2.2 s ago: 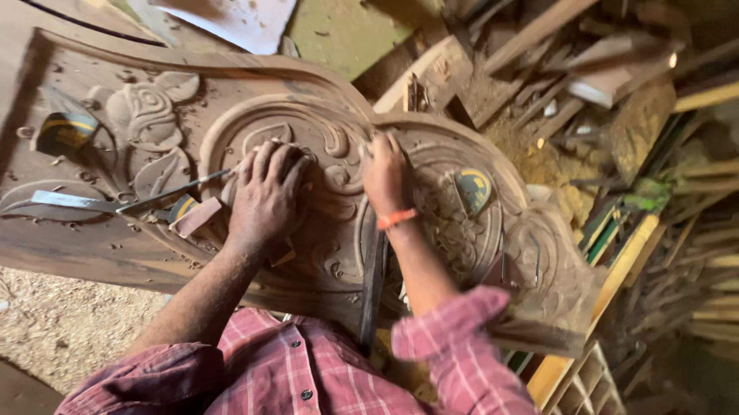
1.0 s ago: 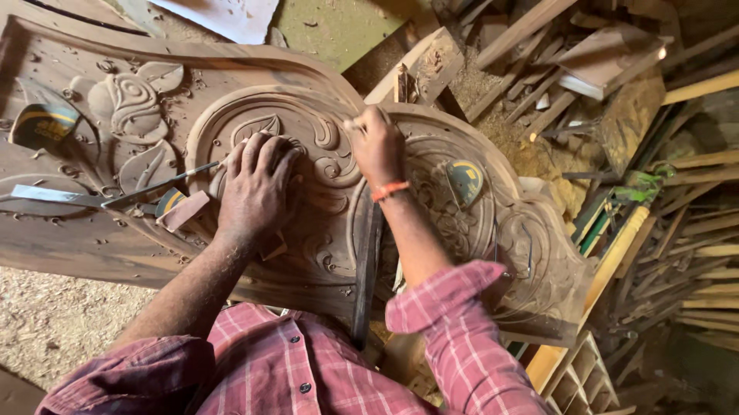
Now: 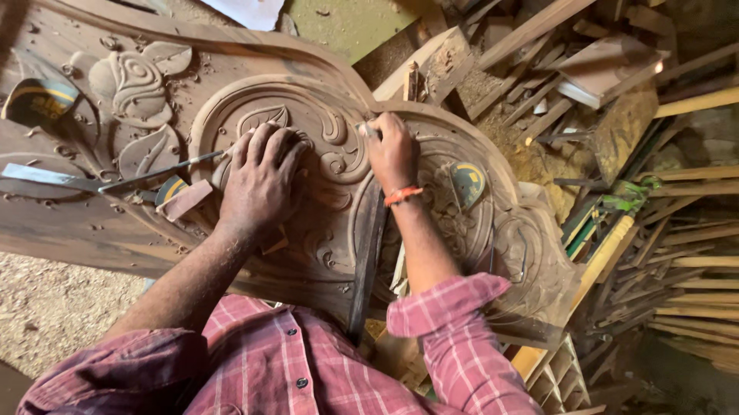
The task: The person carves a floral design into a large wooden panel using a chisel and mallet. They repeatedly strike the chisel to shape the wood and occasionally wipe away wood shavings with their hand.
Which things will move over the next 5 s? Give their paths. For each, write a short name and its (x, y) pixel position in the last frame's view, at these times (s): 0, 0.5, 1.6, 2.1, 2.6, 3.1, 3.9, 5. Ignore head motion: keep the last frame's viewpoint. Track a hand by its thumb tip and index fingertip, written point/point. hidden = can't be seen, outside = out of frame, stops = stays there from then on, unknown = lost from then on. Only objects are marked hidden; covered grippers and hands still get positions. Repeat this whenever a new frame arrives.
dark wooden bar mallet: (367, 265) (367, 265) (367, 265) (356, 264) (354, 235) (360, 244) (364, 245) (374, 211)
thin metal carving chisel: (163, 172) (163, 172) (163, 172) (178, 157) (156, 113) outside (411, 163) (364, 128)
small folded sandpaper piece: (366, 129) (369, 124) (338, 197) (289, 219) stops
left hand: (305, 174)/(303, 143) (307, 174)/(304, 142) (300, 172)/(301, 151) (174, 155)/(161, 154) (135, 131)/(133, 108) outside (412, 173)/(436, 163) (379, 165)/(388, 154)
right hand: (368, 133)/(376, 135) (362, 120)/(375, 121) (347, 196)/(344, 186) (356, 253)/(382, 234) (329, 270)/(372, 251) (326, 262)/(340, 260) (343, 247)/(351, 245) (342, 208)/(357, 204)

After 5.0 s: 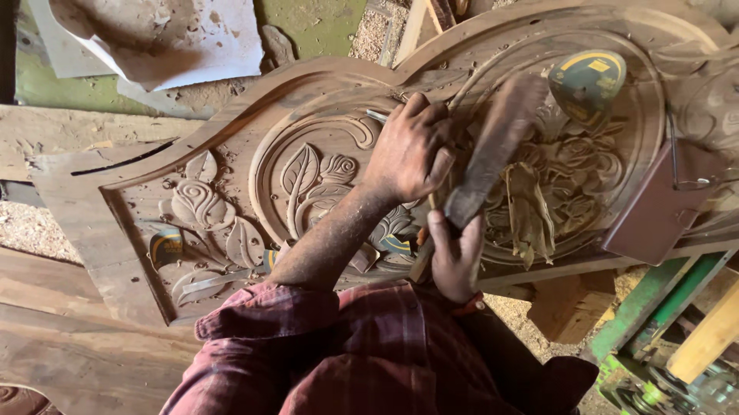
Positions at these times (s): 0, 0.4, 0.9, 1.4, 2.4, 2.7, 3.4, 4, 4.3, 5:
dark wooden bar mallet: (487, 167) (488, 167) (525, 174) (482, 160) (523, 167) (545, 159) (543, 150) (519, 134) (495, 134) (486, 138)
thin metal carving chisel: (406, 128) (405, 125) (407, 123) (410, 123) (409, 121) (409, 119) (405, 117) (406, 114) (404, 113) (400, 112)
left hand: (448, 158)/(454, 129) (449, 155)/(453, 127) (456, 151)/(456, 121) (453, 146)/(446, 131) (451, 135)/(445, 124) (450, 132)/(445, 119) (446, 128)/(442, 116) (445, 121)/(441, 108) (445, 117)/(440, 105) (439, 114)/(435, 100)
right hand: (439, 218)/(455, 197) (451, 213)/(465, 192) (482, 211)/(498, 187) (456, 211)/(465, 195) (484, 202)/(492, 182) (493, 201)/(506, 178) (496, 196)/(505, 174) (482, 190)/(485, 166) (473, 184)/(480, 160) (468, 190)/(478, 166)

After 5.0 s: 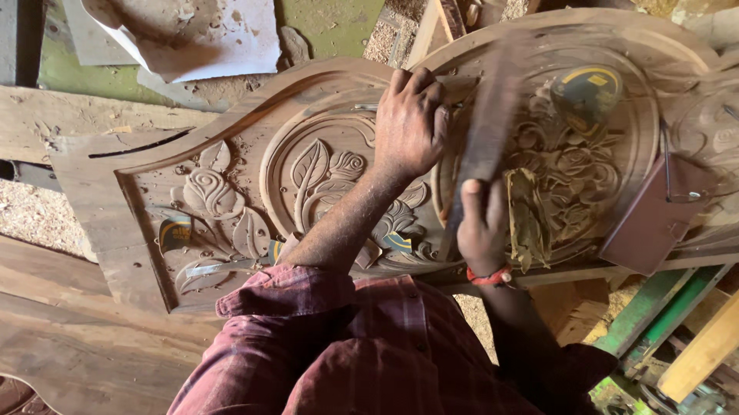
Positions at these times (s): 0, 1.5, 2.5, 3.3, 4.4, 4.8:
dark wooden bar mallet: (487, 138) (528, 129) (458, 117) (493, 117) (524, 115) (487, 114)
thin metal carving chisel: (405, 107) (397, 108) (392, 105) (393, 101) (391, 101) (387, 100)
left hand: (443, 111)/(440, 97) (437, 111)/(436, 105) (431, 97)/(427, 96) (430, 94)/(425, 92) (431, 100)/(427, 92) (425, 91)/(420, 86)
right hand: (467, 188)/(478, 165) (488, 183)/(488, 169) (448, 174)/(450, 166) (475, 169)/(473, 155) (491, 169)/(490, 162) (462, 167)/(461, 162)

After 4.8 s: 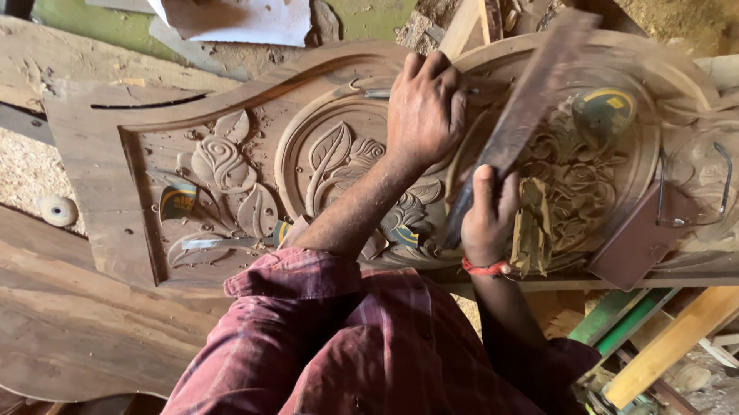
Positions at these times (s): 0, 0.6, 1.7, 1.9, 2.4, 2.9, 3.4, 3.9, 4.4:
dark wooden bar mallet: (522, 121) (518, 137) (475, 224) (472, 228) (463, 238) (487, 249) (487, 249) (487, 249) (485, 217)
thin metal carving chisel: (418, 92) (313, 80) (192, 212) (201, 220) (265, 245) (288, 273) (315, 285) (306, 237) (350, 75)
left hand: (459, 89)/(452, 85) (337, 69)/(324, 55) (160, 186)/(175, 167) (175, 193)/(194, 170) (262, 240)/(269, 216) (291, 271)/(284, 240) (317, 292)/(307, 258) (314, 237)/(304, 223) (361, 76)/(351, 67)
right hand: (481, 170)/(478, 166) (485, 184)/(481, 181) (445, 242)/(488, 220) (444, 239)/(486, 220) (447, 249)/(472, 224) (450, 335)/(425, 312) (385, 308)/(370, 297) (456, 323)/(440, 314) (462, 246)/(514, 209)

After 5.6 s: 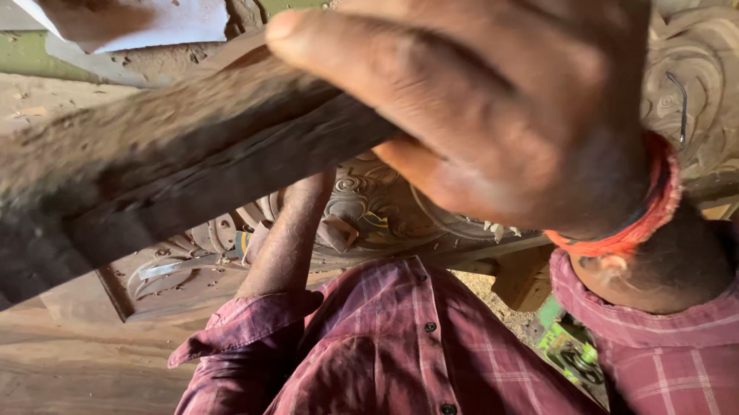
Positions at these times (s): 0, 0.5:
left hand: (327, 144)/(322, 133) (321, 120)/(321, 116)
right hand: (387, 113)/(354, 74) (329, 91)/(278, 58)

